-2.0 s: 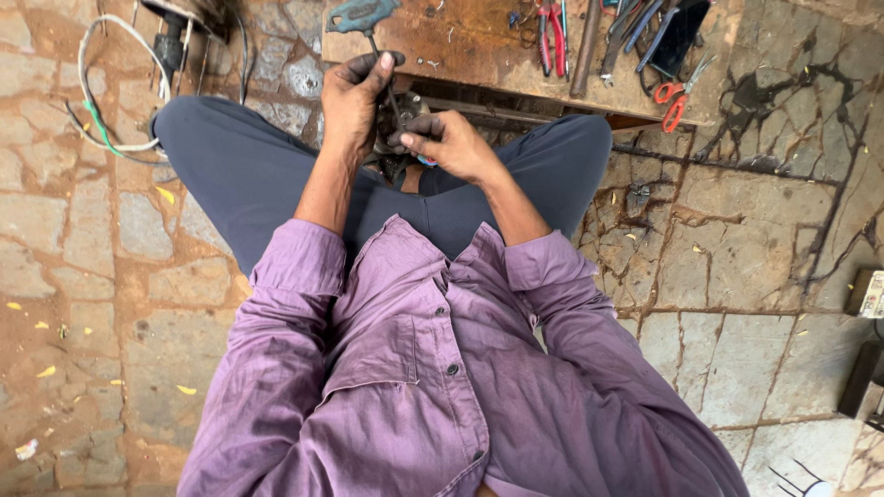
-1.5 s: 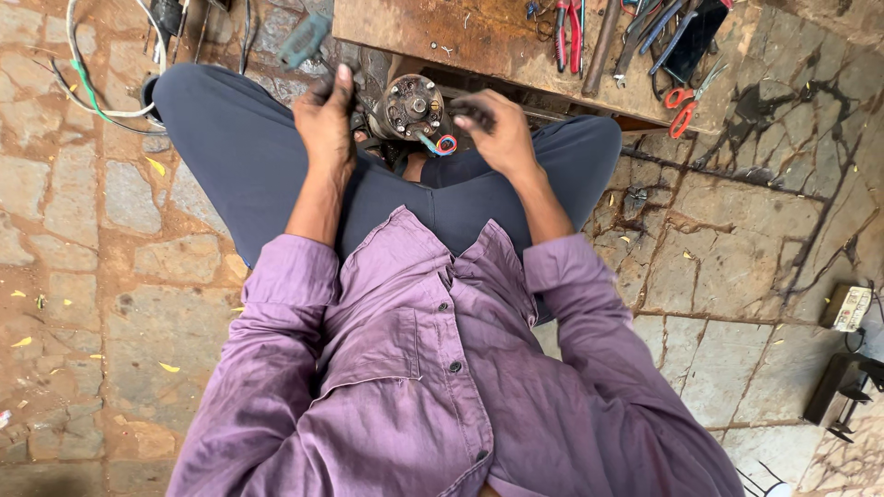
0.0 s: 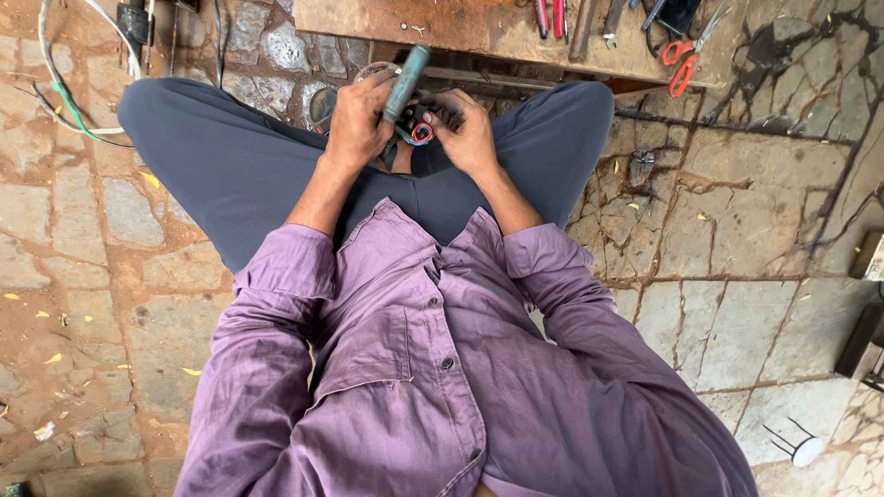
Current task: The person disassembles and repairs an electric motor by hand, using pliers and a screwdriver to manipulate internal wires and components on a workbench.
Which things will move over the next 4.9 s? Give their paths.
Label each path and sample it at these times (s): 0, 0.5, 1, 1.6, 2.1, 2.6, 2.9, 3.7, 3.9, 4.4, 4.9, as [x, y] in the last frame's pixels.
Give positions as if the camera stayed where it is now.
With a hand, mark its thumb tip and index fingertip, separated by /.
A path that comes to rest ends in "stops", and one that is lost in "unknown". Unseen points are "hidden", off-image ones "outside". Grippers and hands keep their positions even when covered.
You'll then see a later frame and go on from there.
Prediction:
teal T-handle hex wrench: [405, 84] [414, 90] [405, 80] [245, 45] [231, 32] [238, 38] [245, 30] [364, 39] [381, 52] [399, 34] [372, 37]
round motor with coiled wires: [412, 116] [412, 116] [412, 116] [412, 116] [412, 116] [412, 116] [412, 116] [412, 116] [412, 116] [360, 108] [322, 83]
dark metal bolt: hidden hidden hidden hidden [435, 41] outside outside stops
left hand: [402, 103]/[408, 83] [406, 102]/[401, 96] [410, 96]/[404, 86] [298, 62]/[291, 64] [285, 51]/[277, 60] [284, 53]/[276, 58] [288, 51]/[280, 51] [368, 65]/[374, 45] [379, 72]/[381, 60] [413, 134]/[369, 59] [391, 102]/[366, 55]
right hand: [428, 118]/[433, 104] [426, 117]/[426, 99] [423, 118]/[417, 93] [423, 118]/[411, 90] [461, 59]/[463, 51] outside/[488, 5] [506, 6]/[501, 3] [443, 30]/[436, 15] [398, 29]/[396, 1] [397, 51]/[406, 7] [358, 30]/[385, 36]

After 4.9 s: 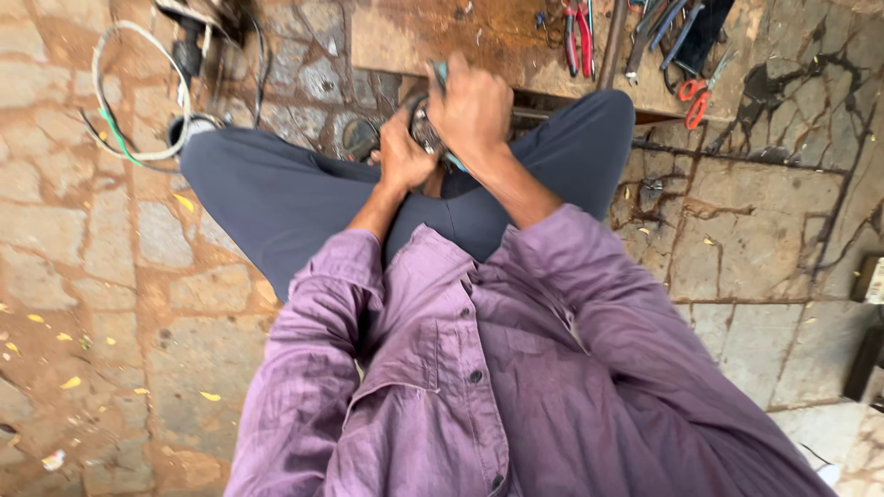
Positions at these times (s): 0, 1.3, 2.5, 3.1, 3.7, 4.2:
teal T-handle hex wrench: [442, 80] [432, 115] [443, 112] [439, 114] [437, 114] [428, 118]
round motor with coiled wires: [427, 127] [437, 144] [440, 143] stops
left hand: [449, 137]/[429, 94] [449, 132]/[440, 103] [436, 124]/[434, 112] [428, 118]/[435, 105] [431, 124]/[439, 103] [436, 121]/[438, 113]
right hand: [430, 74]/[454, 79] [474, 135]/[427, 113] [443, 131]/[480, 81] [468, 130]/[433, 107] [457, 130]/[434, 102] [450, 135]/[439, 118]

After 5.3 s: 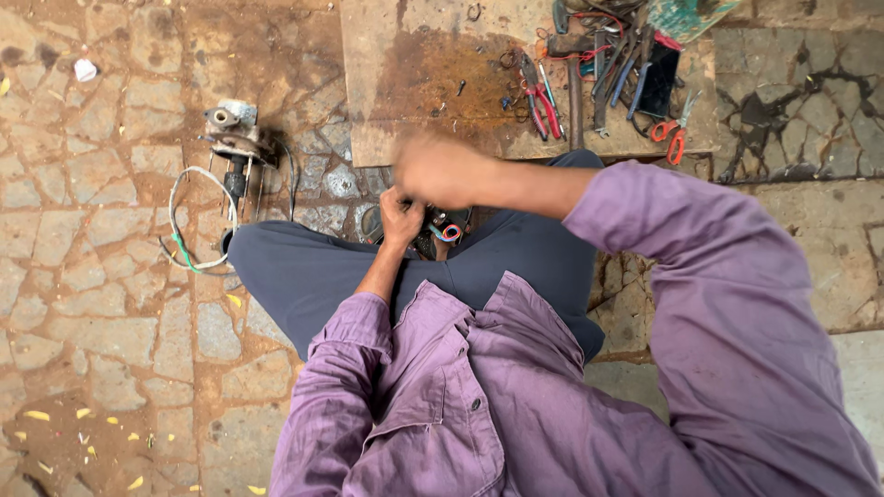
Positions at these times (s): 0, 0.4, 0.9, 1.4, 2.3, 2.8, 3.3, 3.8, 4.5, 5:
teal T-handle hex wrench: [413, 191] [426, 173] [426, 171] [430, 168] [426, 193] [416, 158] [416, 181] [420, 176] [425, 185] [431, 178]
left hand: [425, 196]/[420, 194] [424, 196]/[422, 185] [422, 190]/[420, 180] [425, 191]/[422, 180] [418, 195]/[421, 186] [418, 187]/[414, 182] [419, 192]/[420, 182] stops
right hand: [424, 205]/[420, 191] [443, 201]/[445, 172] [433, 209]/[444, 167] [442, 196]/[441, 153] [421, 180]/[411, 185] [426, 224]/[401, 214] [423, 188]/[415, 192] [440, 192]/[415, 165] [430, 179]/[408, 187] [428, 170]/[411, 168]

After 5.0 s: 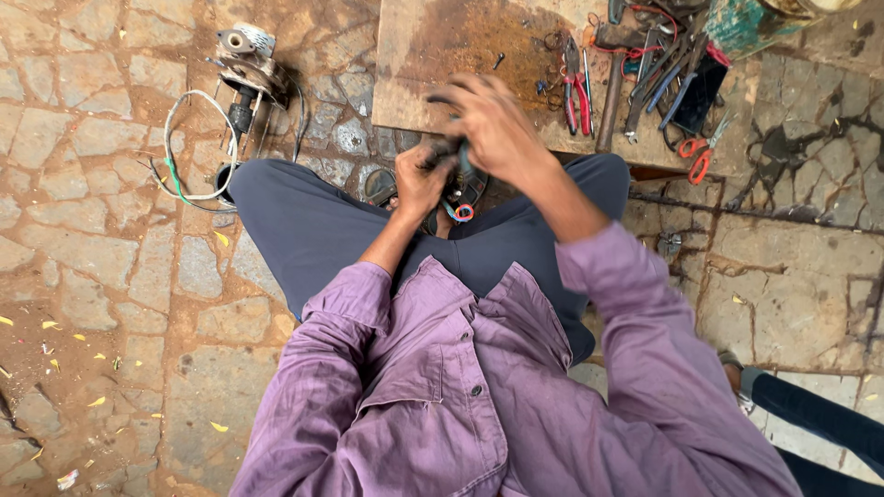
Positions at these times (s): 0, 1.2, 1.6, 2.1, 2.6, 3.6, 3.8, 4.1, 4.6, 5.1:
teal T-handle hex wrench: [459, 152] [433, 145] [432, 146] [429, 141] [390, 113] [326, 145] [362, 150] [406, 164] [429, 177] [416, 161]
round motor with coiled wires: [453, 185] [453, 185] [453, 185] [453, 185] [453, 185] [453, 185] [453, 185] [453, 185] [453, 185] [427, 176]
dark metal bolt: hidden hidden hidden hidden [428, 144] [487, 69] stops
left hand: [449, 159]/[448, 152] [439, 155]/[437, 148] [434, 155]/[424, 156] [444, 147]/[433, 141] [418, 127]/[410, 122] [355, 152]/[349, 151] [380, 166]/[381, 160] [408, 186]/[416, 174] [417, 193]/[427, 179] [428, 189]/[417, 165]
right hand: [459, 143]/[442, 138] [475, 169]/[477, 152] [452, 166]/[453, 150] [444, 167]/[447, 153] [440, 158]/[440, 144] [510, 95]/[510, 94] [514, 118]/[513, 115] [506, 137]/[507, 131] [431, 162]/[431, 140] [406, 157]/[411, 145]

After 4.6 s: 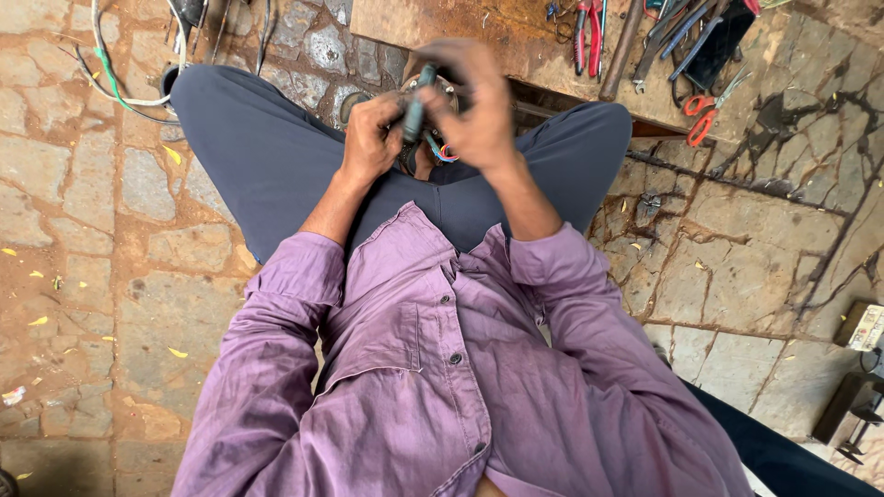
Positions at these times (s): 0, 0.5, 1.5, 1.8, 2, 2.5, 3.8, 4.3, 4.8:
teal T-handle hex wrench: [418, 105] [404, 82] [373, 82] [374, 98] [374, 98] [376, 89] [394, 78] [395, 58] [431, 54]
round motor with coiled wires: [431, 110] [415, 102] [396, 133] hidden hidden hidden [396, 107] [401, 118] [416, 100]
left hand: [402, 122]/[415, 107] [414, 118]/[404, 86] [415, 137]/[398, 81] [422, 121]/[390, 80] [427, 122]/[370, 95] [423, 126]/[364, 89] [411, 127]/[400, 74] [412, 133]/[405, 95] [429, 121]/[409, 59]
right hand: [424, 87]/[426, 57] [394, 75]/[401, 60] [356, 76]/[375, 70] [343, 105]/[376, 93] [346, 94]/[375, 91] [358, 81]/[378, 79] [370, 104]/[384, 93] [369, 78]/[375, 18] [409, 88]/[429, 74]

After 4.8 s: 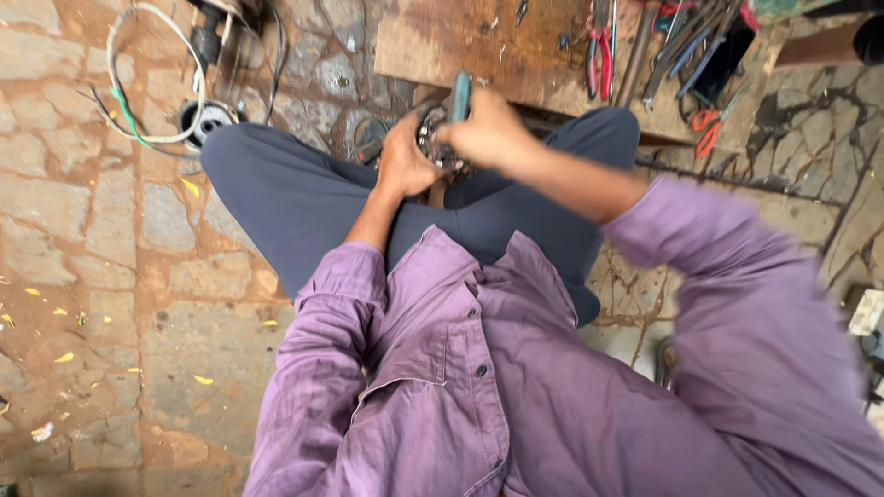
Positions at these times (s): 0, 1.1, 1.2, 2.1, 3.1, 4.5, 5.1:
teal T-handle hex wrench: [460, 101] [452, 117] [455, 115] [437, 135] [444, 116] [435, 108] [410, 128]
round motor with coiled wires: [439, 138] [437, 146] [438, 140] [444, 160] [440, 161] [425, 162] [424, 156]
left hand: [458, 162]/[435, 104] [428, 131]/[436, 115] [429, 133]/[437, 116] [464, 167]/[444, 112] [425, 143]/[425, 131] [419, 135]/[420, 114] [412, 128]/[412, 130]
right hand: [439, 135]/[458, 119] [432, 130]/[492, 84] [427, 127]/[461, 137] [438, 141]/[424, 132] [436, 166]/[490, 135] [422, 132]/[445, 134] [445, 142]/[424, 112]

